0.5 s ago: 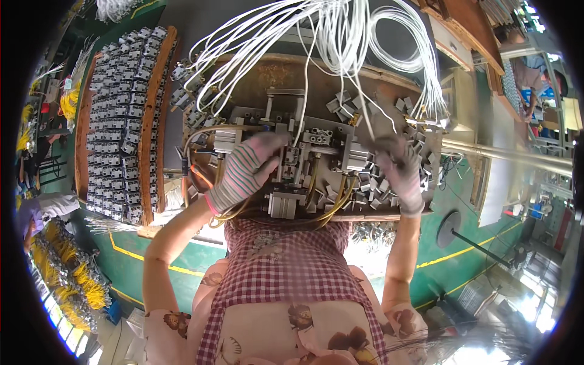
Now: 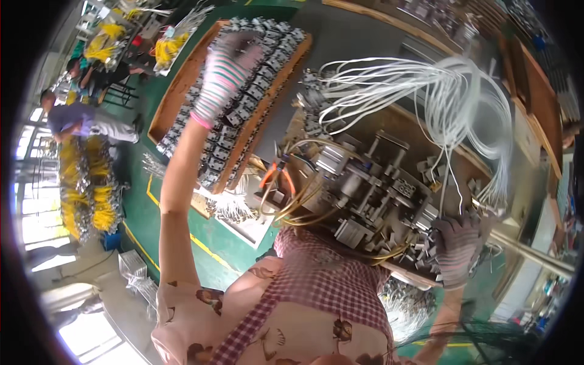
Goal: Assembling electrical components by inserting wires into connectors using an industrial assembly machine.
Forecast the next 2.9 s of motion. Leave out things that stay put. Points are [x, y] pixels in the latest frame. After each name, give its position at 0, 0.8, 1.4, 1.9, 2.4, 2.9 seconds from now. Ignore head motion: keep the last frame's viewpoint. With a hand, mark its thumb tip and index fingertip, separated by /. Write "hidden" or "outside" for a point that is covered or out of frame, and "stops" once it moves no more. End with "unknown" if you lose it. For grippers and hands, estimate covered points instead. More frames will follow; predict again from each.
white wire with yellow terminal: [444, 187] [438, 183] [413, 162] [412, 162] [397, 151] [396, 141]
gray and black connector block: [246, 46] [199, 54] [372, 203] [369, 202] [372, 201] [368, 195]
left hand: [253, 52]/[251, 42] [183, 47]/[196, 37] [375, 229]/[390, 170] [363, 218]/[389, 176] [371, 211]/[373, 188] [348, 203]/[366, 195]
right hand: [436, 234]/[437, 222] [456, 226]/[461, 215] [374, 219]/[394, 195] [371, 219]/[394, 196] [364, 225]/[383, 189] [364, 208]/[383, 179]

